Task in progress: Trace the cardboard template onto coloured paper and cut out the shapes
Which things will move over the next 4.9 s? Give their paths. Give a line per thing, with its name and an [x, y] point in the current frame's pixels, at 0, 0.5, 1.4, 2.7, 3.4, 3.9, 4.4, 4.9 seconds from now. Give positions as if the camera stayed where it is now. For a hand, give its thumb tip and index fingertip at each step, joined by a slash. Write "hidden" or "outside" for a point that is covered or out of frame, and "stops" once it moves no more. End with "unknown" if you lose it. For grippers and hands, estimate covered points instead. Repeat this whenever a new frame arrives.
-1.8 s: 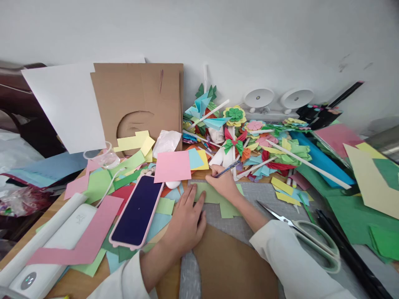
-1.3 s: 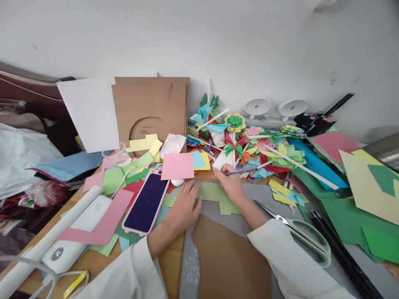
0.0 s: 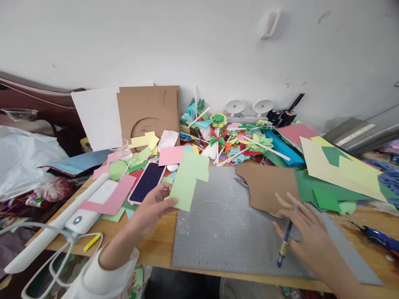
light green paper piece: [188, 176] [207, 205] [199, 217] [196, 218] [195, 220] [195, 214] stops
blue pen: [286, 238] [232, 257] [219, 274] [218, 270] [215, 264] [212, 268] stops
left hand: [179, 198]/[173, 193] [180, 216]/[180, 215] [182, 238]/[184, 215] [184, 258]/[192, 219] [184, 254]/[190, 220] [184, 255]/[191, 220] [183, 241]/[190, 221] [182, 237]/[192, 226]
right hand: [279, 225]/[279, 222] [207, 228]/[222, 233] [202, 243]/[213, 247] [202, 246]/[209, 243] [202, 246]/[209, 243] [197, 251]/[199, 250] stops

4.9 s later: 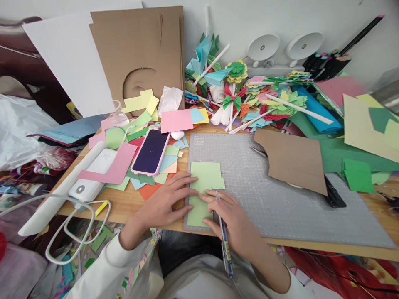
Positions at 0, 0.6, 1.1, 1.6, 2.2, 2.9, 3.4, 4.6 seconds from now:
blue pen: [224, 234] [224, 234] [256, 238] [240, 239] [238, 239] [247, 242] [259, 230] [253, 235]
left hand: [191, 206]/[202, 196] [191, 209]/[196, 204] [194, 213]/[196, 203] [195, 221]/[203, 198] [195, 220]/[204, 197] [196, 222]/[204, 197] [194, 221]/[207, 215] [195, 220]/[208, 214]
right hand: [207, 218]/[209, 218] [207, 217]/[208, 217] [227, 202]/[224, 208] [216, 209]/[209, 206] [215, 209]/[207, 206] [219, 208]/[211, 204] [220, 216]/[237, 229] [223, 217]/[239, 231]

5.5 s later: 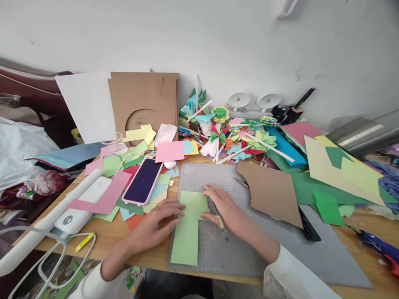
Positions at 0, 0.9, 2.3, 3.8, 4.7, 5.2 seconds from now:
light green paper piece: [189, 224] [224, 204] [209, 193] [216, 194] [219, 196] [222, 193]
brown cardboard template: [272, 192] [272, 192] [173, 208] [183, 209] [192, 216] [196, 215]
blue pen: [219, 218] [278, 226] [235, 226] [241, 223] [241, 225] [245, 226]
left hand: [178, 220]/[186, 218] [206, 212]/[220, 201] [156, 173]/[158, 170] [163, 169]/[145, 160] [198, 187]/[194, 181] [206, 210]/[212, 187]
right hand: [204, 214]/[203, 199] [262, 196]/[258, 193] [219, 213]/[212, 200] [226, 210]/[222, 200] [227, 211]/[223, 201] [232, 209]/[225, 201]

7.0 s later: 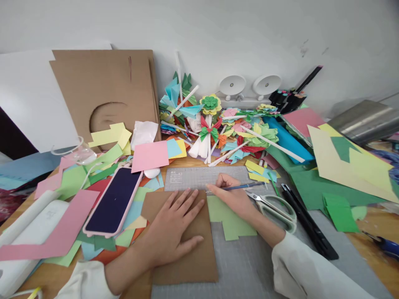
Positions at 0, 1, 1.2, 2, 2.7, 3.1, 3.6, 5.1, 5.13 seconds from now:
light green paper piece: [226, 216] [226, 216] [226, 216] [226, 216] [226, 216] [226, 216] [226, 216] [203, 209] [203, 209]
brown cardboard template: [186, 245] [187, 247] [186, 247] [182, 238] [182, 238] [182, 238] [184, 239] [216, 284] [216, 284]
blue pen: [237, 187] [234, 190] [233, 192] [244, 191] [275, 199] [279, 198] [264, 203] [236, 220] [235, 220]
left hand: [202, 239]/[207, 202] [203, 238]/[206, 201] [203, 238]/[207, 200] [161, 192]/[157, 172] [139, 183]/[121, 172] [139, 184]/[118, 172] [170, 215]/[169, 192] outside/[199, 273] outside/[199, 273]
right hand: [209, 184]/[222, 191] [212, 191]/[222, 194] [212, 196]/[222, 198] [221, 196]/[233, 199] [240, 189]/[258, 200] [241, 187]/[258, 199] [229, 191]/[235, 191] [215, 217]/[215, 210] [215, 216]/[214, 209]

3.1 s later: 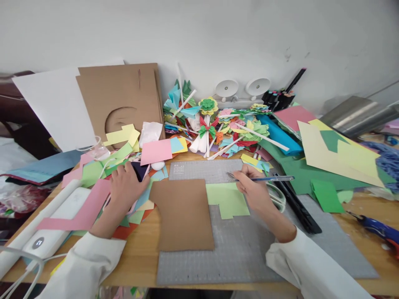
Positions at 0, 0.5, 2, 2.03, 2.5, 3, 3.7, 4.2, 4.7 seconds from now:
light green paper piece: [227, 199] [227, 199] [201, 194] [201, 194] [201, 193] [228, 187] stops
brown cardboard template: [183, 215] [185, 216] [210, 244] stops
blue pen: [263, 179] [251, 184] [230, 202] [230, 202] [230, 203] [240, 183] [209, 181] stops
left hand: [147, 174]/[130, 165] [173, 198]/[173, 181] [191, 259]/[197, 238] [191, 259]/[197, 238] [191, 241]/[195, 229] [192, 239]/[191, 225] stops
right hand: [233, 172]/[247, 181] [223, 175]/[228, 177] [212, 200]/[212, 194] [212, 200]/[211, 194] [212, 200]/[210, 193] [219, 173]/[210, 174] [191, 193]/[199, 192] stops

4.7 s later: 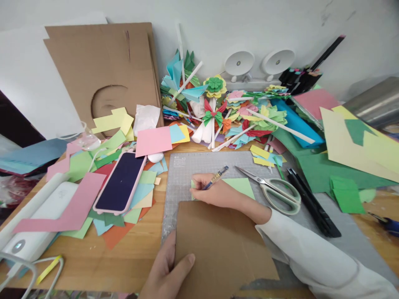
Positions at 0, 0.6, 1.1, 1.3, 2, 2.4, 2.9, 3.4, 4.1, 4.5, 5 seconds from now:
light green paper piece: [239, 186] [239, 186] [239, 186] [239, 186] [218, 193] [223, 209] [215, 213] [213, 204] [175, 158] [180, 164] [172, 161]
brown cardboard template: [219, 248] [220, 247] [219, 247] [220, 246] [149, 202] [170, 171] [203, 167] stops
blue pen: [214, 179] [214, 179] [219, 177] [229, 176] [240, 211] [258, 221] [240, 212] [233, 189] [232, 218] stops
white-handled scissors: [271, 189] [271, 189] [271, 189] [271, 189] [271, 189] [271, 189] [271, 189] [271, 189] [263, 184] [272, 176] [216, 207]
left hand: [194, 248]/[193, 225] [197, 248]/[194, 225] [197, 248]/[196, 228] [197, 250]/[196, 228] [133, 208]/[129, 189] [157, 172]/[158, 161] [205, 198]/[207, 200] [210, 201]/[205, 207] [182, 179]/[183, 173] [183, 181]/[177, 190] [180, 181]/[177, 192]
right hand: [195, 192]/[204, 191] [195, 193]/[204, 191] [205, 192]/[212, 190] [214, 192]/[221, 191] [223, 180]/[218, 182] [232, 180]/[228, 183] [213, 173]/[209, 176] [219, 158]/[214, 161] [275, 193]/[273, 191] [277, 187]/[276, 185] [201, 215]/[204, 223]

